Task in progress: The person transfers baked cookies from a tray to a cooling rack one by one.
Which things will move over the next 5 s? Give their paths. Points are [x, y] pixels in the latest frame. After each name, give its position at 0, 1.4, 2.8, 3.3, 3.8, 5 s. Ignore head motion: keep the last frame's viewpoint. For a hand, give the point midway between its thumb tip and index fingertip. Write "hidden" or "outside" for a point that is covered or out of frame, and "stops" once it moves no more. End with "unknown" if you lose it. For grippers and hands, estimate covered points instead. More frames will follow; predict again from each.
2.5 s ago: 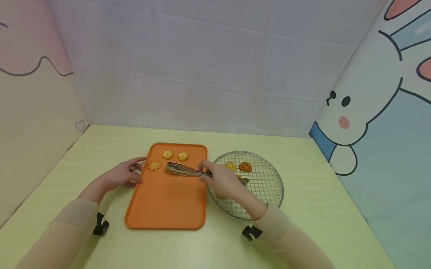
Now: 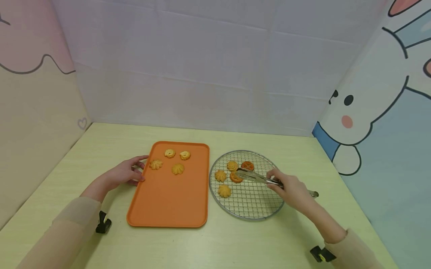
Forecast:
metal tongs: hidden [276, 194] [270, 186] [263, 178] [251, 168] [214, 163]

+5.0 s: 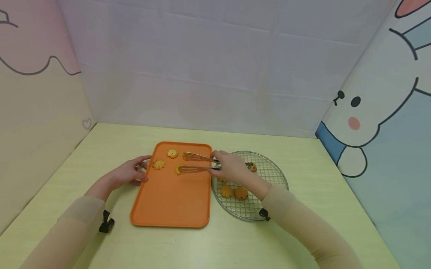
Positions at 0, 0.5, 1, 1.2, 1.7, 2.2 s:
metal tongs: [217, 164] [210, 166] [207, 168] stops
right hand: [208, 165] [202, 167] stops

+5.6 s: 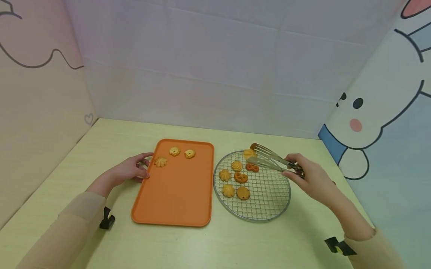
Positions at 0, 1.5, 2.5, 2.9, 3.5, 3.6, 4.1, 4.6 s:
metal tongs: [291, 168] [293, 184] [292, 185] [292, 184] [289, 174] [288, 174] [282, 166] [265, 157]
yellow flower-shaped cookie: [250, 155] [256, 177] [256, 179] stops
right hand: [283, 168] [283, 183] [282, 184] [283, 183] [280, 174] [279, 173] [271, 166] [257, 156]

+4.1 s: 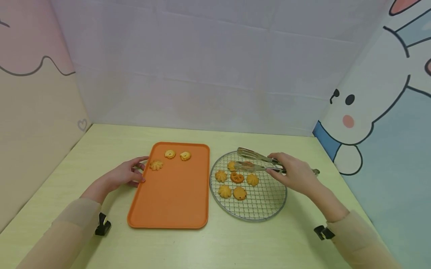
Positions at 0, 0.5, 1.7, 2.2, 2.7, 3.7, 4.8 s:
metal tongs: [277, 164] [260, 156] [225, 150] [220, 156] [216, 158] stops
right hand: [267, 165] [252, 155] [219, 150] [215, 157] [211, 160] stops

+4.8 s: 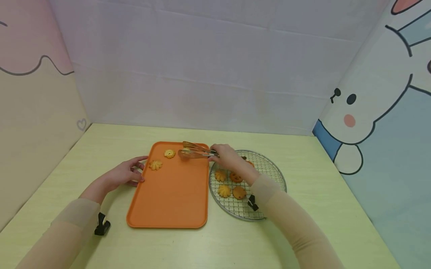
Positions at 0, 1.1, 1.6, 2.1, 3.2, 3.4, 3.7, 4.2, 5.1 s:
metal tongs: [212, 154] [220, 151] [232, 154] [249, 159] [282, 173] [288, 178] [295, 185] [298, 192] [293, 195]
yellow swirl cookie with dark center: [185, 151] [188, 149] [197, 154] [213, 157] [244, 165] [251, 169] [258, 179] [262, 188] [259, 198]
right hand: [207, 157] [214, 153] [227, 157] [244, 161] [278, 175] [284, 180] [290, 187] [293, 194] [288, 196]

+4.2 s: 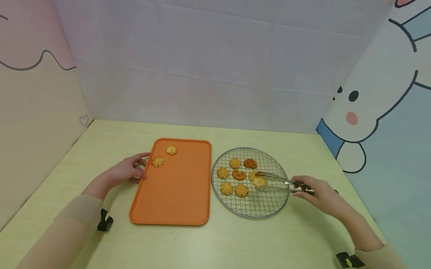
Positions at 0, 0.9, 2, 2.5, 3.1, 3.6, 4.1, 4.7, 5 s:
metal tongs: [296, 188] [291, 191] [293, 190] [290, 183] [283, 171] [272, 160] [254, 150] [231, 146] [220, 148]
yellow swirl cookie with dark center: [260, 182] [257, 192] stops
right hand: [291, 189] [287, 192] [288, 191] [284, 184] [277, 173] [265, 162] [248, 152] [226, 147] [215, 149]

